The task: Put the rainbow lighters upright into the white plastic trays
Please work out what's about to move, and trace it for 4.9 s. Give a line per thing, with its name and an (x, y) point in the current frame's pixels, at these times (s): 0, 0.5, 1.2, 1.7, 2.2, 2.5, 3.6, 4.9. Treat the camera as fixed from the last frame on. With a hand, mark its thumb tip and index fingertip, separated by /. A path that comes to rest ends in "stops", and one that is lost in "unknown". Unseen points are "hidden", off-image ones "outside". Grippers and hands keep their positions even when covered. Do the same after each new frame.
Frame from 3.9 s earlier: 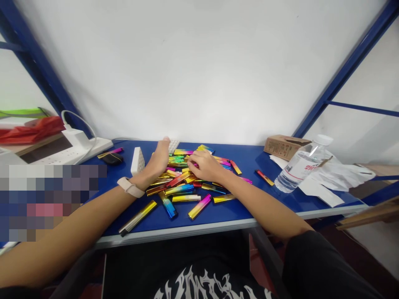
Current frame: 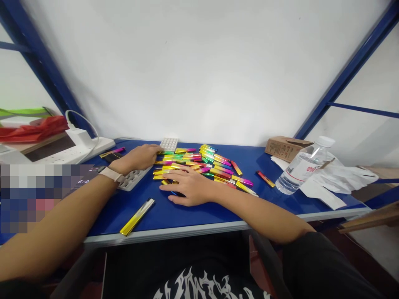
white plastic tray with oval holes: (168, 145) (157, 147) (165, 135) (172, 181) (168, 193) (168, 194) (181, 214) (181, 211)
right hand: (168, 198)/(160, 190) (168, 198)/(160, 190) (173, 192)/(162, 187) (176, 196)/(164, 181) (178, 176)/(171, 174) (178, 169)/(179, 177) (183, 201)/(206, 199) (186, 197)/(208, 187)

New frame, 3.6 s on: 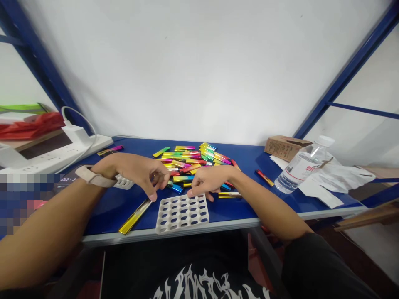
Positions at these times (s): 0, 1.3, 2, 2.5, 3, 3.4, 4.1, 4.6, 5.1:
gold and black lighter: (135, 216) (137, 217) (147, 208) (142, 204) (137, 193) (135, 195) (134, 194) (133, 196) (137, 195)
left hand: (152, 204)/(159, 191) (154, 203)/(155, 190) (145, 196)/(146, 184) (145, 207)/(149, 189) (149, 188)/(144, 181) (154, 187)/(143, 183) (143, 197)/(148, 187) (151, 199)/(150, 189) (152, 173)/(146, 173)
right hand: (184, 200)/(207, 198) (186, 196)/(208, 186) stops

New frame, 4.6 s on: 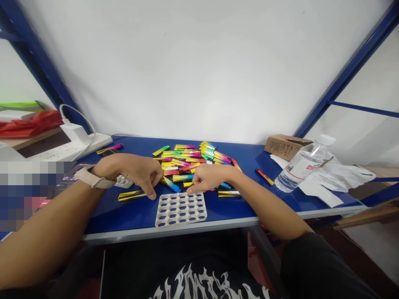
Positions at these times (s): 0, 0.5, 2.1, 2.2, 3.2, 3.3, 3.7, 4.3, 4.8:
gold and black lighter: (133, 195) (137, 194) (137, 194) (137, 194) (131, 195) (134, 194) (137, 188) (135, 187) (132, 189)
left hand: (151, 198)/(150, 188) (152, 172)/(146, 172) (155, 177)/(145, 183) (154, 179)/(145, 184) (149, 189)/(143, 182) (151, 187)/(143, 180) (158, 176)/(146, 174) (148, 173)/(142, 172) (149, 184)/(150, 175)

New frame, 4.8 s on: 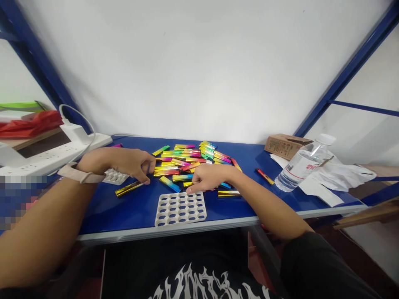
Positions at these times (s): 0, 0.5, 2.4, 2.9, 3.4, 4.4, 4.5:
gold and black lighter: (130, 189) (133, 186) (131, 187) (131, 186) (146, 183) (187, 164) (189, 165)
left hand: (147, 184)/(149, 175) (151, 179)/(143, 173) (147, 180)/(150, 176) (148, 180)/(148, 175) (152, 172)/(152, 169) (173, 163)/(173, 164) (174, 165)/(172, 167)

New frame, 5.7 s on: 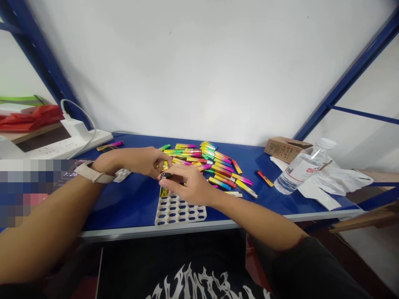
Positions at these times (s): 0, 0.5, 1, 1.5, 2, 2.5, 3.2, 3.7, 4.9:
white plastic tray with oval holes: (181, 210) (181, 210) (181, 210) (181, 210) (181, 210) (181, 210) (176, 206) (173, 207) (177, 198)
gold and blue lighter: (170, 181) (169, 180) (168, 178) (182, 154) (187, 167) (178, 185) (189, 165) hidden (195, 158)
left hand: (159, 178)/(163, 175) (158, 180)/(161, 180) (160, 178)/(163, 176) (177, 160)/(174, 158) (180, 152)/(171, 166) (168, 181)/(166, 187) (151, 183)/(169, 185) (164, 193)/(163, 193) (164, 183)/(167, 183)
right hand: (153, 182)/(168, 188) (153, 187)/(163, 189) (175, 162)/(172, 172) (181, 152)/(186, 153) (180, 159)/(188, 168) (166, 187)/(178, 190) (178, 157)/(184, 168) unknown

